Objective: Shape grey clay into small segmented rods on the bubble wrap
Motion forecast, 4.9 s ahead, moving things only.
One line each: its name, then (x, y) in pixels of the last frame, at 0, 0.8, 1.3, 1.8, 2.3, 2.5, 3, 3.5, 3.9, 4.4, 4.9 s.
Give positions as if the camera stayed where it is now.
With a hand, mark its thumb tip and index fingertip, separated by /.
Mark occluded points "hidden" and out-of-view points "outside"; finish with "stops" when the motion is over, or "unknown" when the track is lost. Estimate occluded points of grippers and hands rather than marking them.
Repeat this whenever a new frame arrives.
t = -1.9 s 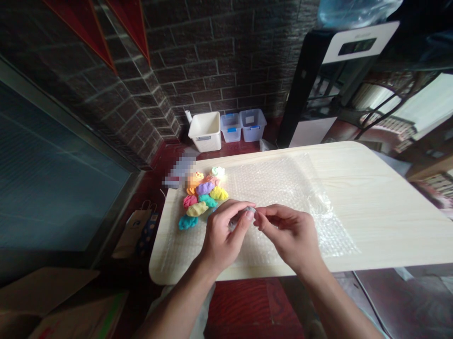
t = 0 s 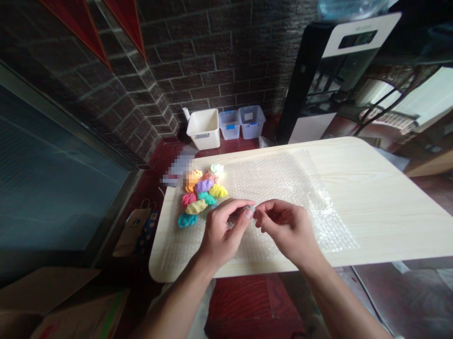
grey clay lump: (248, 211) (240, 217) (234, 210) (243, 215) hidden hidden hidden hidden hidden hidden hidden
grey segmented rod: (268, 223) (268, 223) (268, 223) (268, 223) (268, 223) (268, 223) (271, 222) (259, 221) stops
left hand: (251, 210)/(257, 206) (247, 215)/(249, 218) (243, 207)/(248, 207) (248, 217)/(251, 211) (248, 220)/(253, 208) (255, 223)/(259, 206) (265, 224)/(268, 223) (266, 219)/(268, 218) (266, 217)/(263, 207) (264, 211)/(262, 206) (266, 213)/(264, 207)
right hand: (253, 213)/(256, 219) (255, 213)/(259, 219) (277, 196)/(279, 193) (279, 196)/(283, 201) (284, 196)/(285, 193) (287, 196)/(291, 196) (292, 192)/(290, 192) (281, 195)/(281, 196) (277, 196)/(275, 189) (290, 190)/(282, 208) (298, 197)/(289, 197)

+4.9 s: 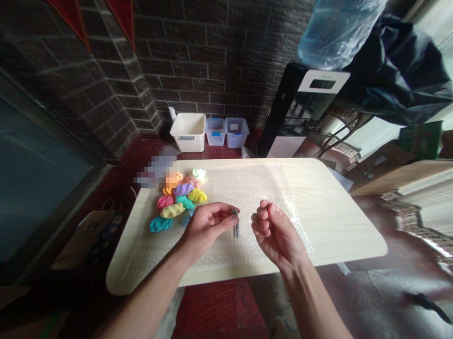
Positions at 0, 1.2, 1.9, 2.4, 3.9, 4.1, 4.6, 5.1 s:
right hand: (269, 206)/(261, 205) (254, 210)/(256, 204) (259, 206)/(255, 205) (251, 208)/(251, 204) (254, 208)/(257, 210) (247, 210)/(248, 206) (259, 207)/(254, 210) (258, 216)/(257, 212)

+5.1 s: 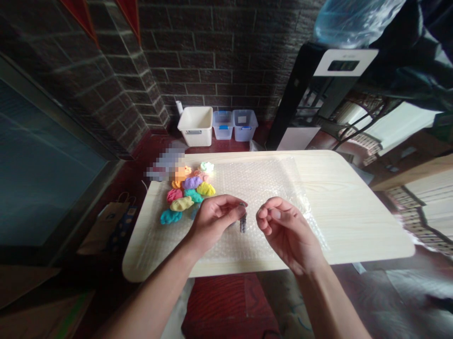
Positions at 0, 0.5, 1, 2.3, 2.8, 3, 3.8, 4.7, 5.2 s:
grey segmented rod: (243, 220) (243, 220) (243, 221) (245, 219) (244, 220) (245, 220) (243, 224) (246, 211) (251, 220)
left hand: (248, 209)/(248, 208) (248, 208)/(247, 207) (248, 208)/(247, 208) (250, 212)/(247, 210) (250, 212)/(248, 210) (250, 213)/(249, 211) (248, 210)/(251, 213) (245, 205)/(244, 204) (232, 220)/(234, 209)
right hand: (271, 211)/(270, 207) (278, 209)/(277, 213) (273, 203)/(267, 207) (252, 210)/(248, 208) (249, 209)/(248, 214) (250, 209)/(249, 214) (250, 211)/(246, 207) (245, 217)/(250, 205) (252, 222)/(252, 224)

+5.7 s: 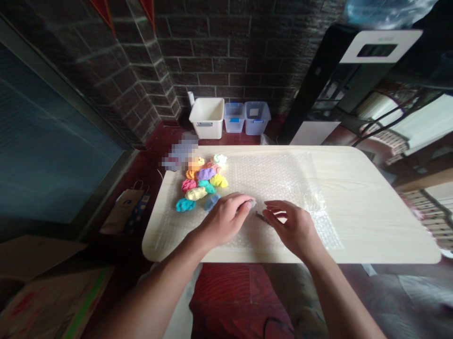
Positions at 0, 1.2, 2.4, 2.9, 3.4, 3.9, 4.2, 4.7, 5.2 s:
grey clay lump: (250, 203) (246, 215) (253, 211) (253, 212) (252, 214) (244, 211) stops
grey segmented rod: (263, 218) hidden hidden hidden (265, 219) (265, 219) (265, 219) (267, 217) (270, 212)
left hand: (252, 203)/(259, 204) (255, 199)/(254, 204) (262, 215)/(269, 209) (259, 215)/(267, 211) (255, 216)/(259, 218) (246, 212)/(248, 211) (253, 216)/(254, 206) (258, 218)/(261, 217) (259, 215)/(259, 210)
right hand: (264, 210)/(263, 207) (262, 213)/(255, 211) (267, 206)/(267, 217) (264, 208)/(265, 218) (271, 205)/(273, 217) (281, 205)/(285, 199) (284, 201)/(287, 208) (299, 190)/(294, 204) (290, 193)/(289, 194)

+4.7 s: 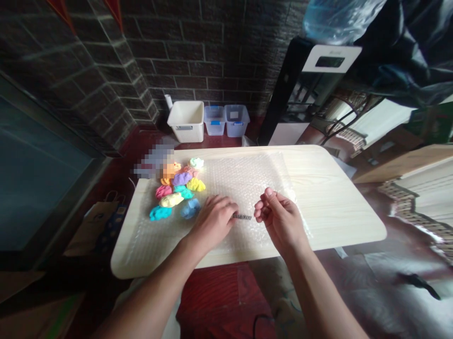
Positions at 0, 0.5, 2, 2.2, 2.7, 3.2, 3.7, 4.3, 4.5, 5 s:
grey segmented rod: (242, 217) (242, 211) (236, 210) (236, 212) (234, 211) (234, 212) (240, 216) stops
left hand: (235, 218)/(238, 217) (235, 216)/(235, 210) (231, 210)/(233, 208) (230, 211)/(233, 208) (230, 209)/(231, 207) (230, 208)/(231, 206) (235, 211)/(236, 206) stops
right hand: (265, 189)/(263, 201) (258, 192)/(260, 192) (249, 201)/(254, 205) (251, 198)/(249, 200) (261, 214)/(264, 205) (265, 210)/(266, 213) (250, 198)/(254, 201) (278, 189)/(274, 199) (270, 194)/(269, 196) (259, 193)/(259, 192)

